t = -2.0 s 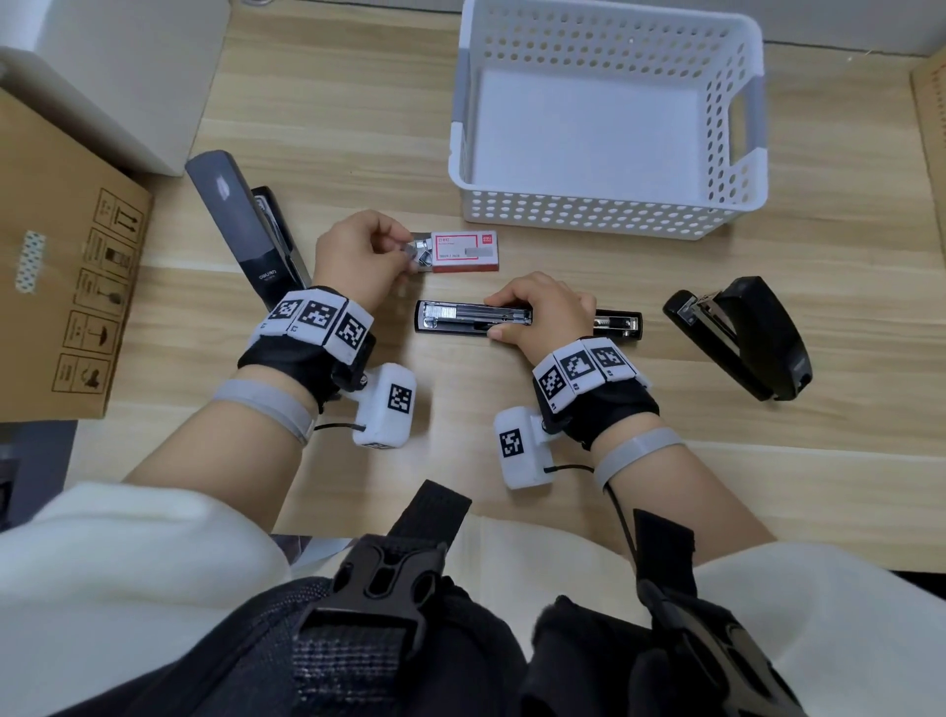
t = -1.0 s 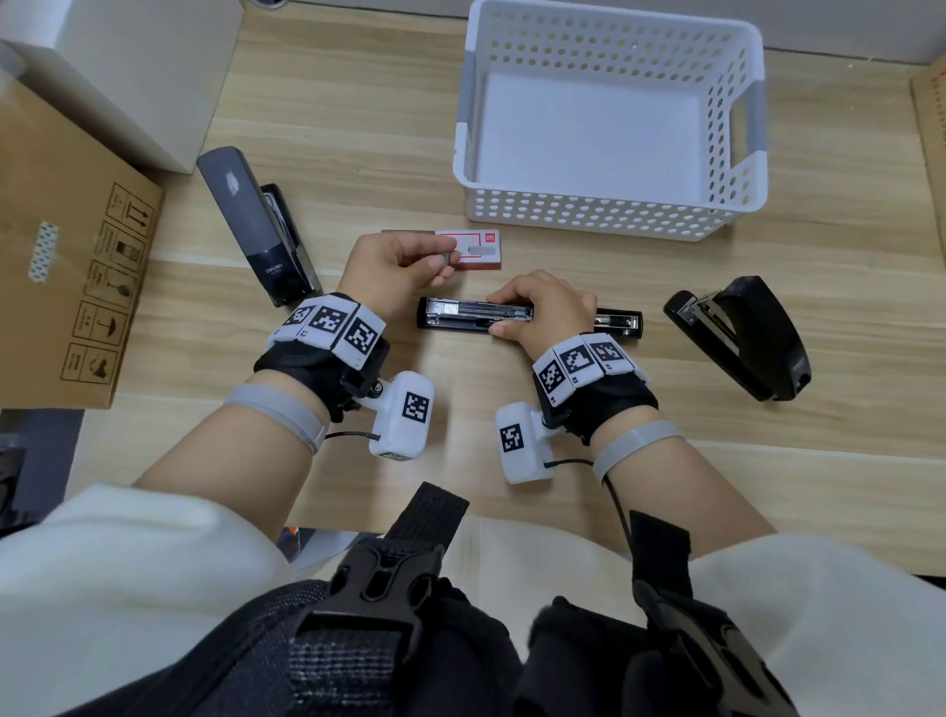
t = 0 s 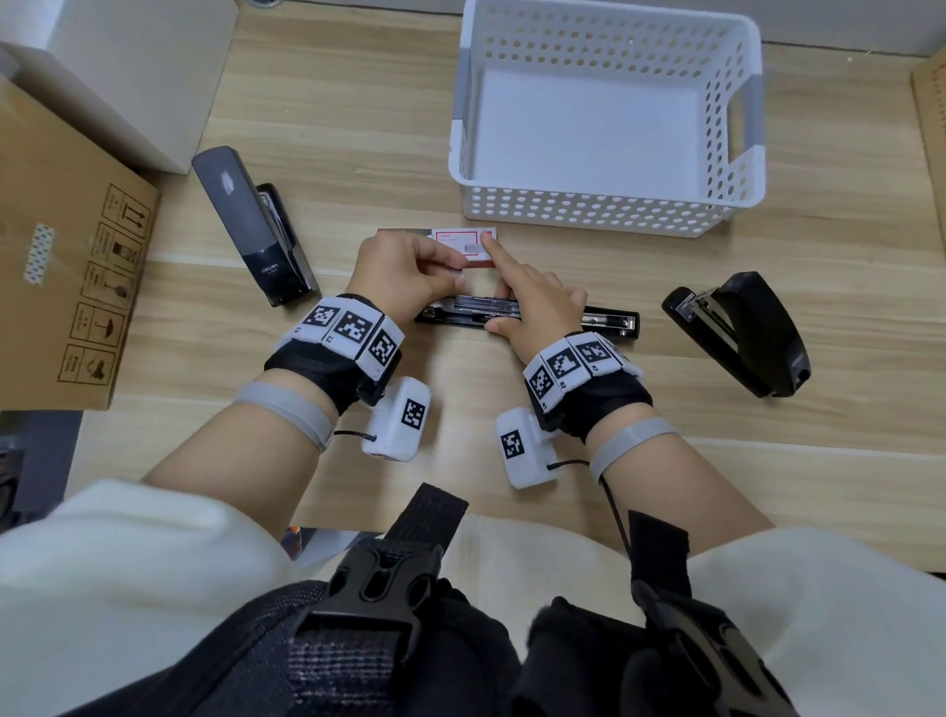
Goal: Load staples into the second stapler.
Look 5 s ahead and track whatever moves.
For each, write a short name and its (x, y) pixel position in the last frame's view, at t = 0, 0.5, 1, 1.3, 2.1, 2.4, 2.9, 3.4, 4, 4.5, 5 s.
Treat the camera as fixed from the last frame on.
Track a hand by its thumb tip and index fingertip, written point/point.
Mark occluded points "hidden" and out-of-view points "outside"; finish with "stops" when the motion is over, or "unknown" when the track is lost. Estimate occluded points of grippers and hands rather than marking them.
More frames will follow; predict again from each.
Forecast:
strip of staples: hidden hidden hidden hidden hidden hidden hidden hidden hidden (452, 268) (472, 300)
left hand: (462, 281)/(463, 260) (467, 304)/(476, 276) (464, 310)/(471, 273) (467, 324)/(477, 298) (407, 241)/(413, 245) (408, 234)/(407, 244) (413, 233)/(422, 233) (448, 252)/(452, 229) (456, 241)/(457, 255) (458, 280)/(460, 259) (482, 309)/(477, 283)
right hand: (491, 323)/(487, 235) (488, 321)/(485, 242) (488, 322)/(489, 236) (487, 321)/(489, 237) (487, 321)/(479, 252) (486, 320)/(477, 255) (486, 320)/(475, 260) (486, 320)/(474, 265) (485, 321)/(475, 270) stops

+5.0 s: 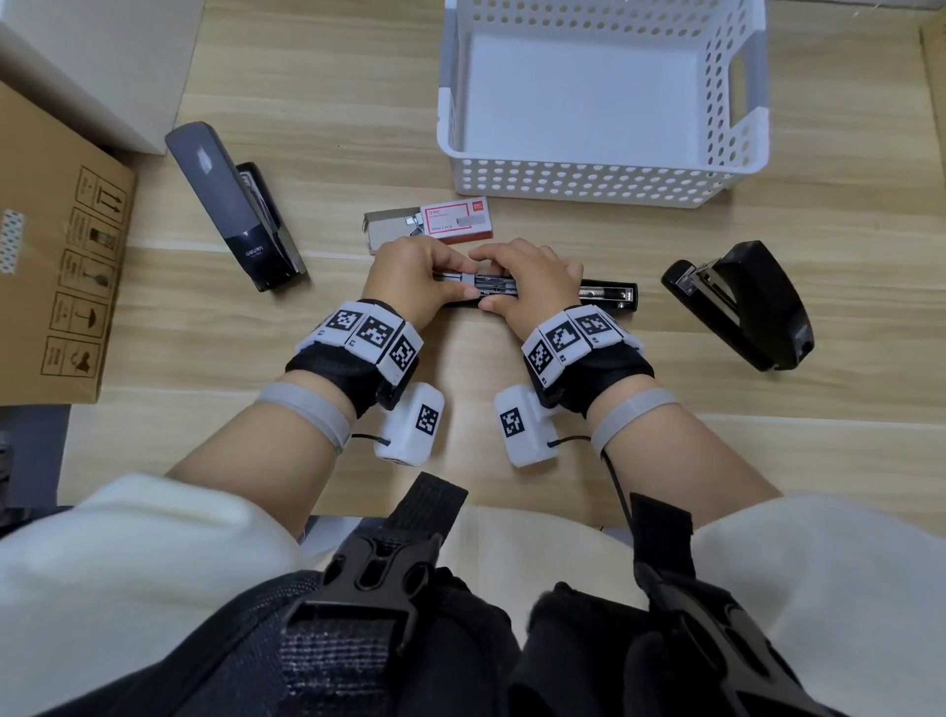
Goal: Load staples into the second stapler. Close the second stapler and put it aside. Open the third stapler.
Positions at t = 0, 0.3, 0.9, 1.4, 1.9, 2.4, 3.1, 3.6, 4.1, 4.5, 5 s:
slim black stapler: (517, 291) (519, 290) (517, 290) (523, 292) (497, 278) (458, 276) (343, 251) (331, 206) stops
chunky black stapler: (746, 306) (746, 306) (746, 306) (746, 306) (746, 306) (746, 306) (746, 306) (746, 306) (746, 306) (727, 285) (604, 283)
large grey stapler: (234, 207) (234, 207) (234, 207) (234, 207) (234, 207) (234, 207) (229, 190) (225, 182) (228, 205) stops
left hand: (477, 288)/(471, 261) (481, 290)/(475, 263) (464, 298)/(477, 280) (462, 297)/(474, 280) (462, 300)/(474, 283) (428, 295)/(433, 275) (277, 234)/(176, 164) (254, 214)/(151, 134) (565, 252)/(603, 204) (694, 312)/(726, 265) (574, 299)/(573, 288)
right hand: (481, 299)/(471, 254) (481, 299)/(471, 255) (479, 300)/(474, 251) (569, 322)/(576, 285) (500, 281)/(494, 232) (480, 305)/(466, 264) (339, 297)/(367, 265) (338, 220)/(364, 193) (677, 233)/(692, 197) (728, 294)/(748, 244) (595, 304)/(582, 254)

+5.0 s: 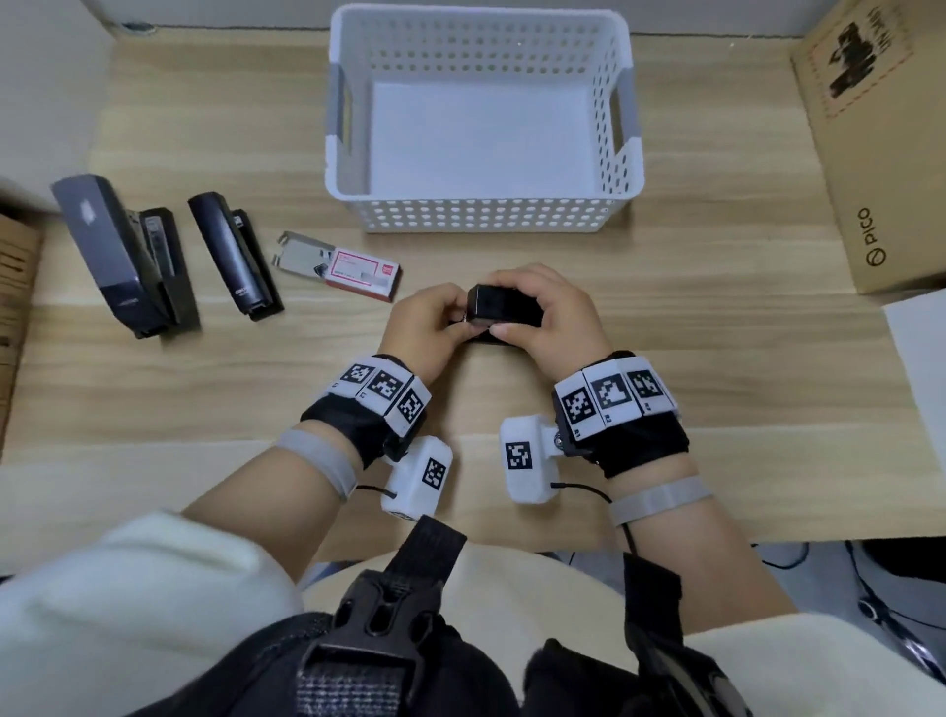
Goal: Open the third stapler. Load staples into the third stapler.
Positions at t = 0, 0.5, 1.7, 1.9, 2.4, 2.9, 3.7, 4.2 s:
chunky black stapler: (506, 310) (428, 325) (400, 323) (406, 321) (459, 315) stops
red and white staple box: (346, 268) (346, 268) (346, 268) (346, 268) (372, 270) (421, 271) (417, 275) (414, 274)
left hand: (483, 327)/(478, 317) (375, 347)/(372, 328) (297, 348)/(297, 322) (305, 345)/(307, 322) (330, 270)/(355, 231) (410, 299)/(408, 245) (377, 283)/(378, 258) (358, 278)/(372, 268)
right hand: (491, 332)/(479, 284) (485, 329)/(456, 302) (400, 357)/(366, 305) (413, 354)/(371, 304) (474, 343)/(429, 302) stops

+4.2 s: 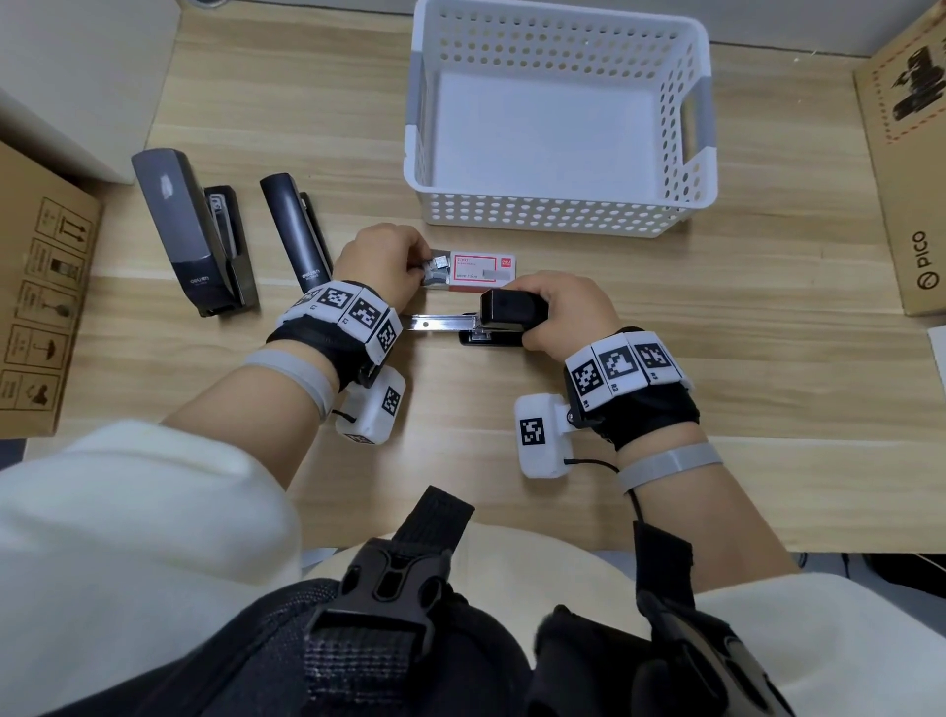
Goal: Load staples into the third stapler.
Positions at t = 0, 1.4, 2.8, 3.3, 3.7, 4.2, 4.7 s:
strip of staples: hidden (431, 264) (446, 322) (445, 322) hidden hidden hidden
left hand: (418, 269)/(431, 260) (414, 258)/(419, 255) (439, 330)/(441, 296) (440, 329)/(440, 291) (431, 348)/(432, 324) (407, 249)/(416, 244) (408, 278)/(414, 265)

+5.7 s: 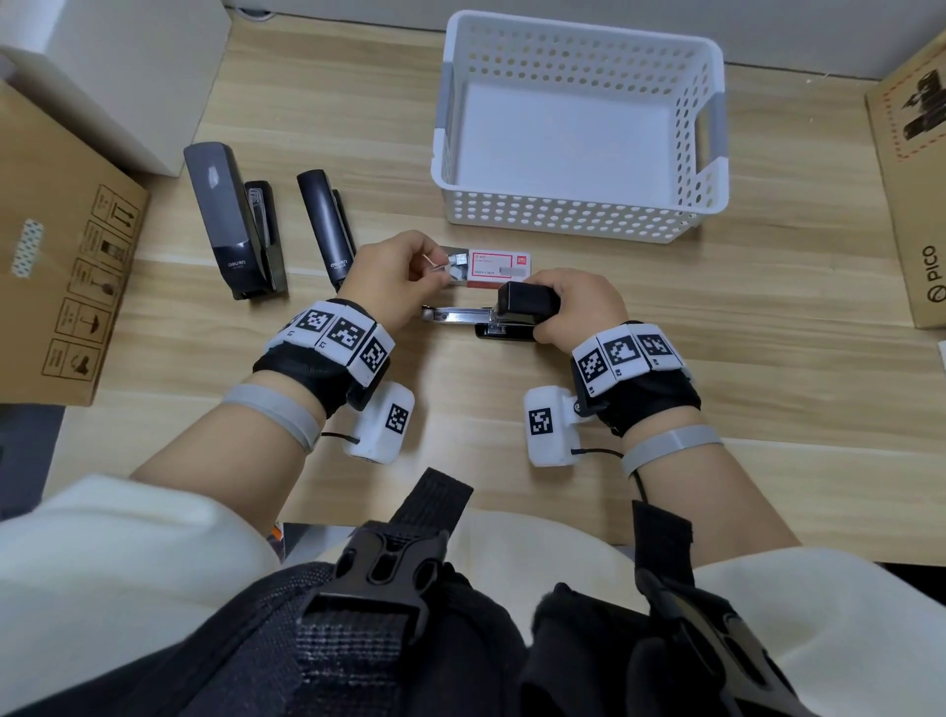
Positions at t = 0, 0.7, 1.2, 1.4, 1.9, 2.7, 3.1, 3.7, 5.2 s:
strip of staples: (436, 265) (449, 313) (444, 315) hidden hidden hidden hidden hidden hidden
left hand: (445, 269)/(442, 263) (453, 320)/(454, 298) (453, 334)/(466, 300) (445, 327)/(465, 307) (446, 281)/(450, 274) (452, 268)/(452, 270) (441, 261)/(448, 261) (441, 270)/(456, 260) (462, 315)/(459, 290)

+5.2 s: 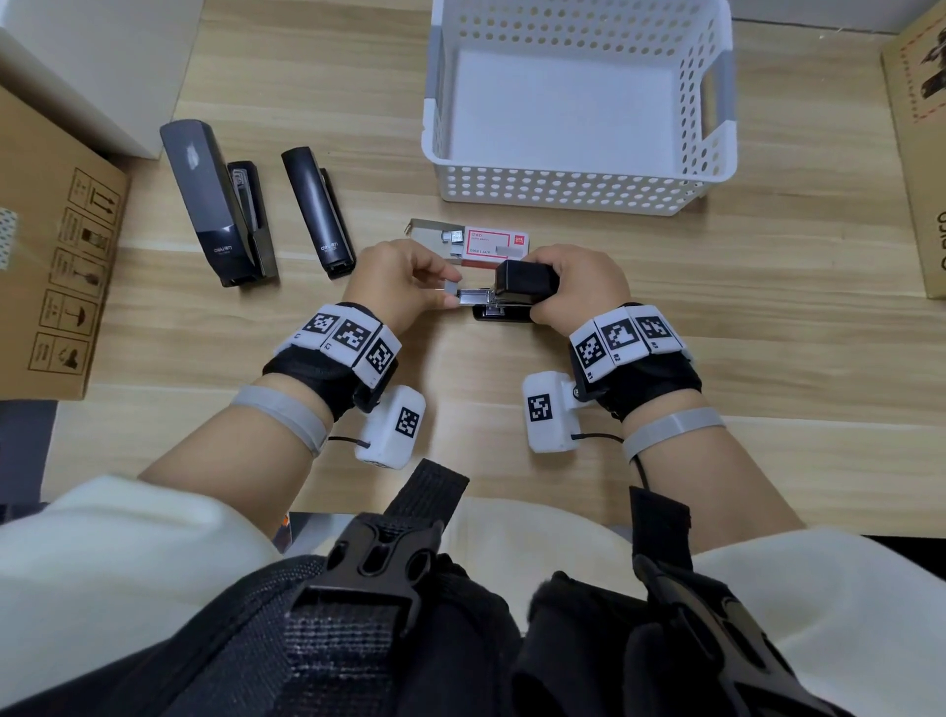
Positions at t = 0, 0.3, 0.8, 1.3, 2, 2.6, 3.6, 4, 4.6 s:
left hand: (459, 296)/(455, 271) (467, 303)/(461, 279) (466, 303)/(460, 279) (465, 315)/(469, 278) (445, 233)/(451, 227) (461, 254)/(461, 236) (441, 243)/(446, 232) (453, 237)/(443, 227) (451, 260)/(453, 245)

